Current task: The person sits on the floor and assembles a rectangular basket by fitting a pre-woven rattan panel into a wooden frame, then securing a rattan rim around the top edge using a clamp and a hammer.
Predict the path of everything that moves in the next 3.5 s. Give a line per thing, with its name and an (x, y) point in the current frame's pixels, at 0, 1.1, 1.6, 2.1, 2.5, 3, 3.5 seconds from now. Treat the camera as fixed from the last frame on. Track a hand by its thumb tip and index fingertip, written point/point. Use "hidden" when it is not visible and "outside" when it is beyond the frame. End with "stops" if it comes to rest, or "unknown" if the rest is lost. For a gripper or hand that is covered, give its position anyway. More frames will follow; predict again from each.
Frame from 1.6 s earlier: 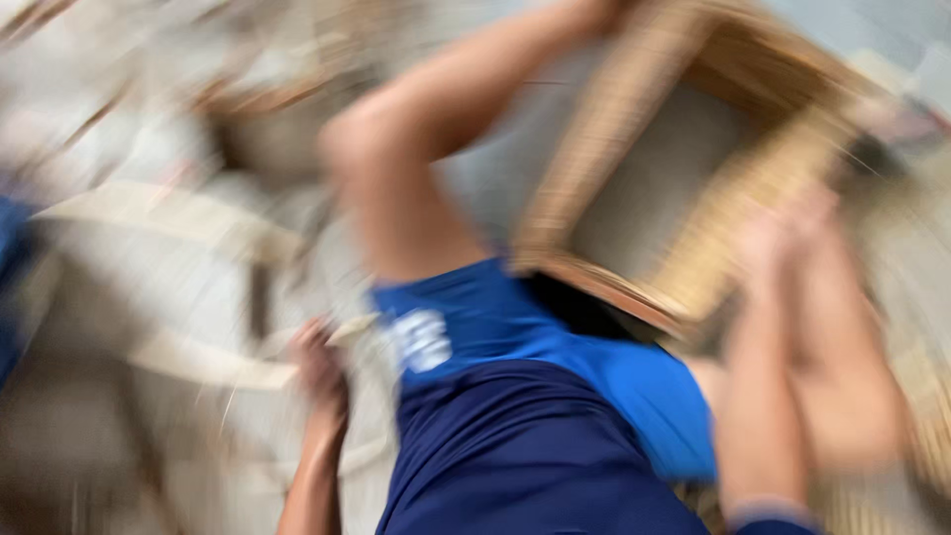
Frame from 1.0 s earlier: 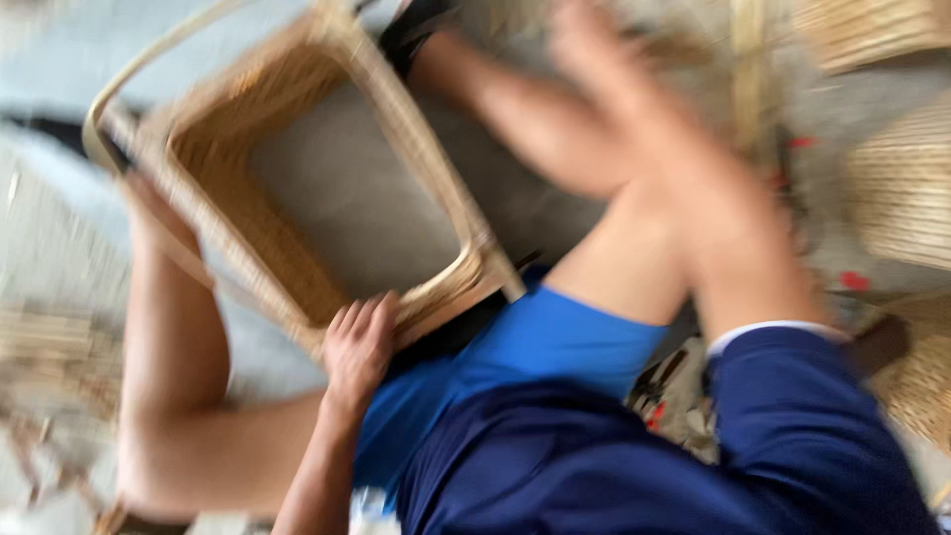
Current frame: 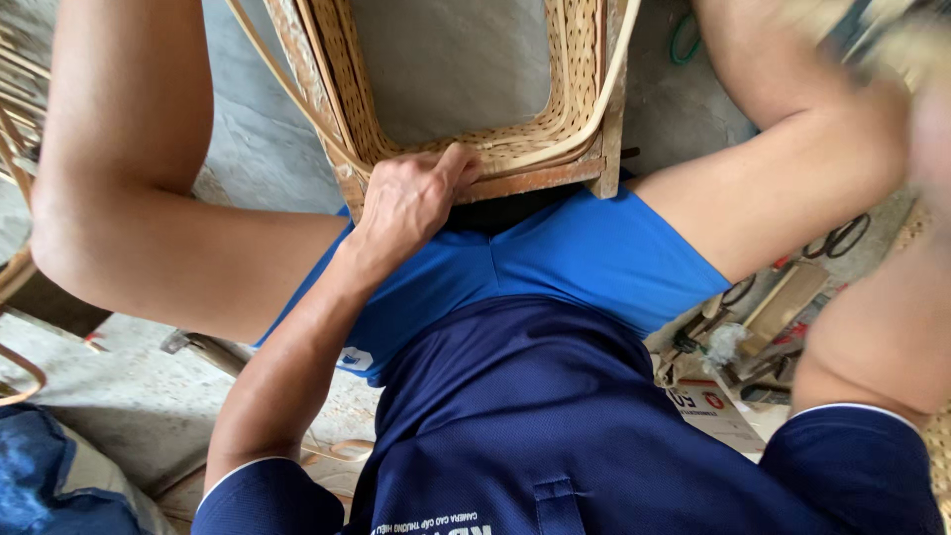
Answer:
woven basket in wooden frame: (453, 67) (436, 48) (425, 70) (413, 16) (412, 11) (422, 19) (429, 18)
long rattan rim strip: (587, 134) (619, 86) (595, 138) (578, 53) (591, 59) (588, 66) outside
wooden clamp with black binding: (877, 37) (514, 244) stops
left hand: (471, 175)/(464, 165) (549, 185)/(563, 163) (548, 223)/(571, 180) (504, 67)/(534, 26) outside outside outside

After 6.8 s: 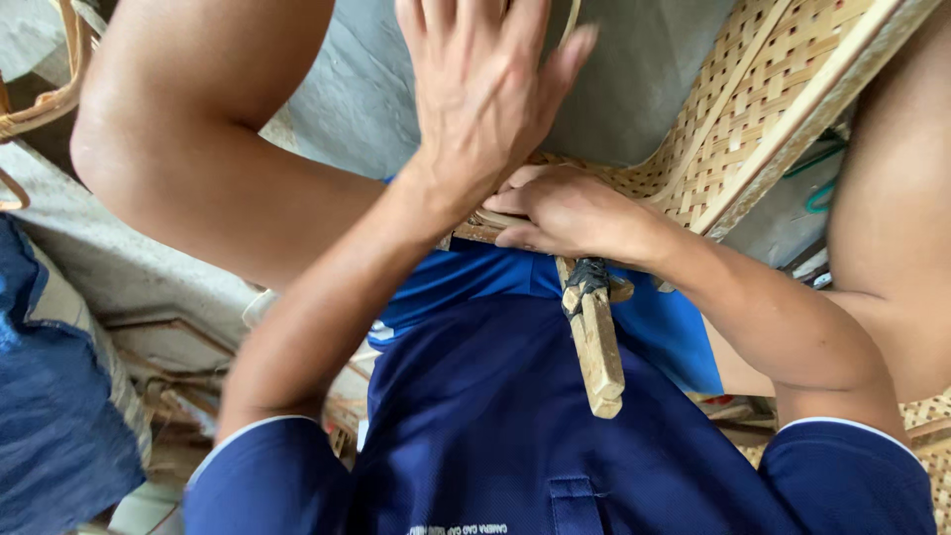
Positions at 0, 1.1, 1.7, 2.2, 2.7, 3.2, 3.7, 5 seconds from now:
woven basket in wooden frame: (639, 104) outside (664, 24) (660, 3) (650, 15) (651, 8) (624, 59) (631, 5)
long rattan rim strip: (795, 111) (824, 33) (768, 146) (766, 116) (775, 112) (765, 119) (729, 195) (798, 59)
right hand: (500, 244)/(485, 204) outside outside outside outside outside outside (896, 10)/outside

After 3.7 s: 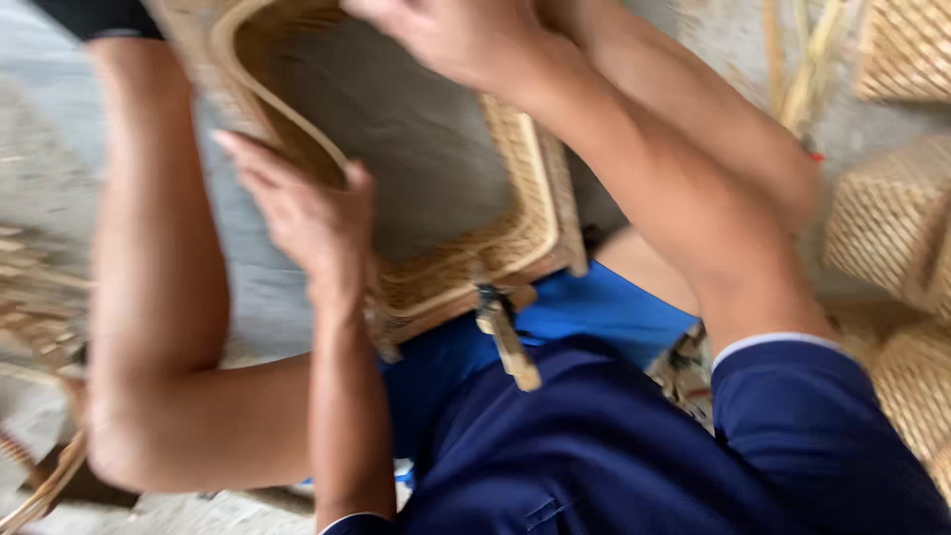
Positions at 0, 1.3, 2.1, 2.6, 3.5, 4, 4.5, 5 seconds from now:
woven basket in wooden frame: (394, 156) (387, 126) (405, 118) (396, 115) (405, 170) (360, 150) (316, 145) (386, 143)
long rattan rim strip: (535, 178) (511, 79) (496, 70) (494, 74) (501, 147) (463, 138) (376, 102) (480, 130)
dark wooden mallet stick: hidden hidden hidden hidden hidden hidden (684, 203) (834, 266)
left hand: (356, 165)/(214, 136) (530, 90)/(509, 90) (519, 112)/(502, 106) (507, 106)/(501, 106) (297, 187)/(213, 155) (278, 175)/(199, 145) (228, 176)/(160, 152) (278, 148)/(174, 103)
right hand: (431, 36)/(445, 14) (523, 23)/outside outside outside (545, 233)/(552, 174) (687, 222)/(692, 192) (685, 219)/(695, 208) (822, 288)/(875, 271)

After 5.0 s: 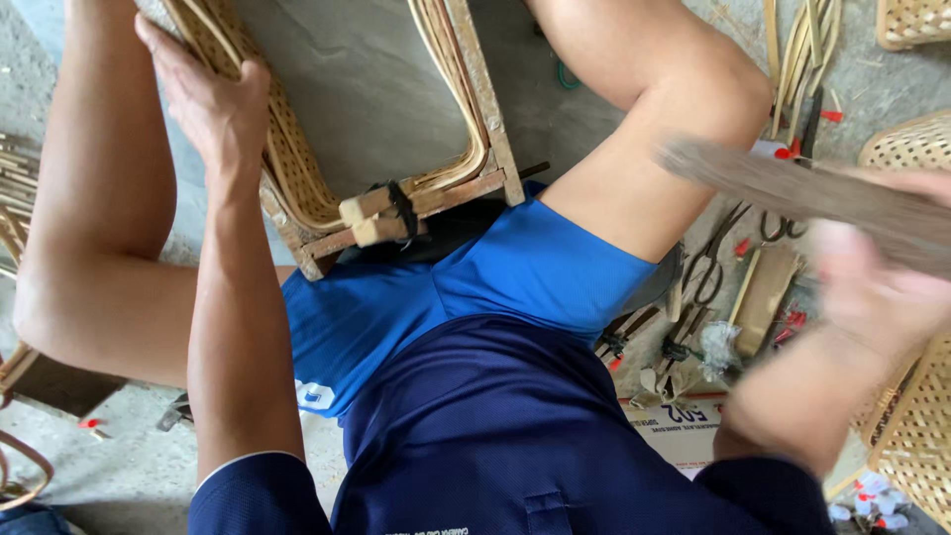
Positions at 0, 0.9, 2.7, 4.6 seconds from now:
woven basket in wooden frame: (349, 89) (381, 117) (375, 54) (332, 69)
long rattan rim strip: (449, 82) (472, 84) outside (431, 19)
dark wooden mallet stick: (810, 193) (524, 196) (340, 105) outside
left hand: (236, 82)/(125, 19) (257, 53)/(219, 51) (286, 41)/(268, 14) (262, 93)/(140, 39)
right hand: (797, 223)/(861, 194) (498, 175)/(443, 167) (335, 173)/(302, 154) outside

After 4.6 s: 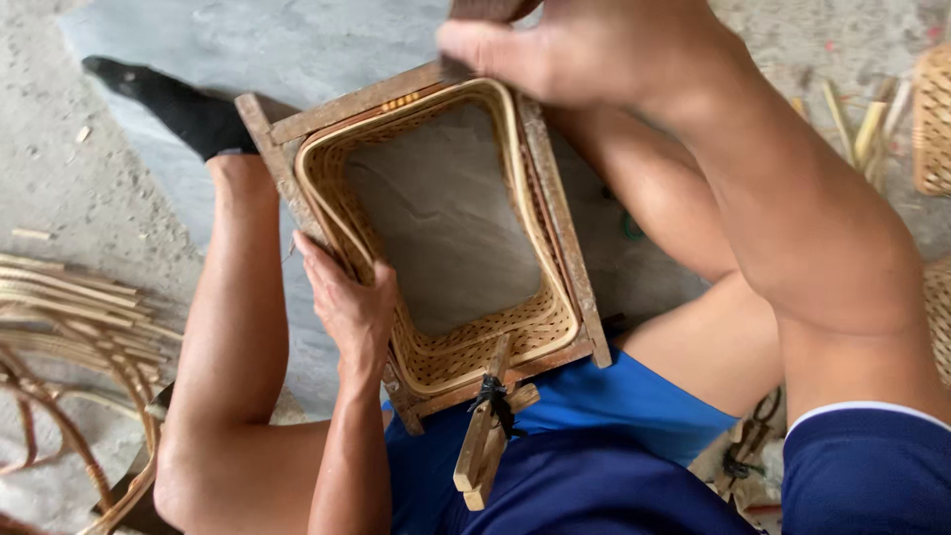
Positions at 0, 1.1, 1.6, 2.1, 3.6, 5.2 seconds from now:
woven basket in wooden frame: (431, 230) (431, 241) (429, 230) (433, 229) (470, 231) (444, 260)
long rattan rim strip: (528, 201) (526, 211) (522, 205) (520, 193) (532, 192) (542, 255)
dark wooden mallet stick: (478, 18) (431, 30) (472, 40) (511, 49) (535, 357) hidden
left hand: (376, 262)/(285, 232) (371, 266)/(281, 237) (533, 231)/(523, 211) (500, 206)/(504, 213) (385, 227)/(317, 206) (346, 257)/(303, 234)
right hand: (431, 49)/(439, 31) (405, 52)/(446, 67) unknown

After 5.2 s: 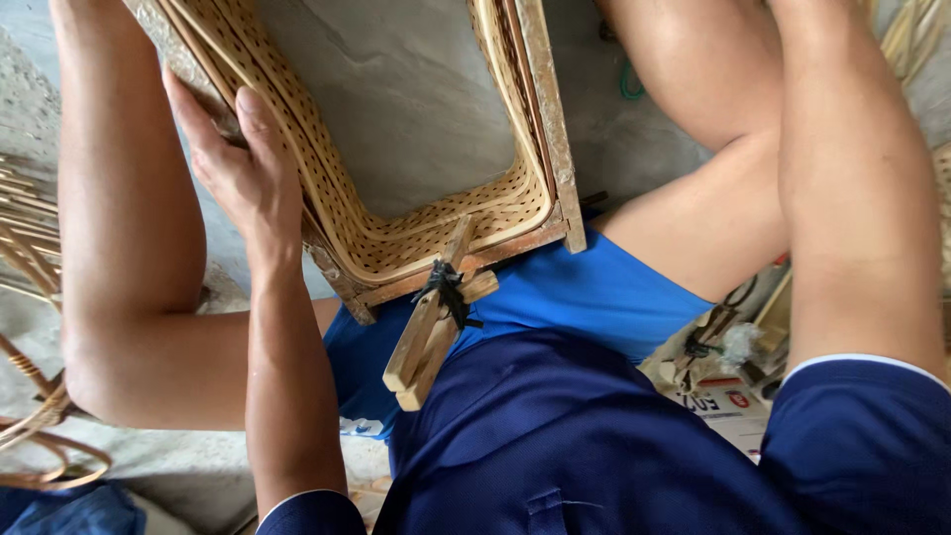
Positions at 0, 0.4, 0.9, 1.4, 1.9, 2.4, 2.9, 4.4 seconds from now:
woven basket in wooden frame: (394, 119) (348, 65) (363, 77) (403, 113) (352, 77) (331, 88) (419, 124) (450, 183)
long rattan rim strip: (508, 97) (529, 45) (536, 130) (525, 159) (525, 120) (517, 135) (535, 148) (537, 211)
wooden clamp with black binding: (435, 312) (435, 312) (415, 317) (586, 169) outside hidden hidden hidden
knife with wooden handle: hidden hidden hidden hidden (744, 309) hidden hidden (649, 332)
left hand: (252, 106)/(183, 68) (407, 276)/(425, 244) (432, 262)/(434, 245) (406, 197)/(424, 196) (402, 263)/(410, 243) (401, 249)/(405, 232) (377, 209)/(386, 196) (461, 270)/(467, 250)

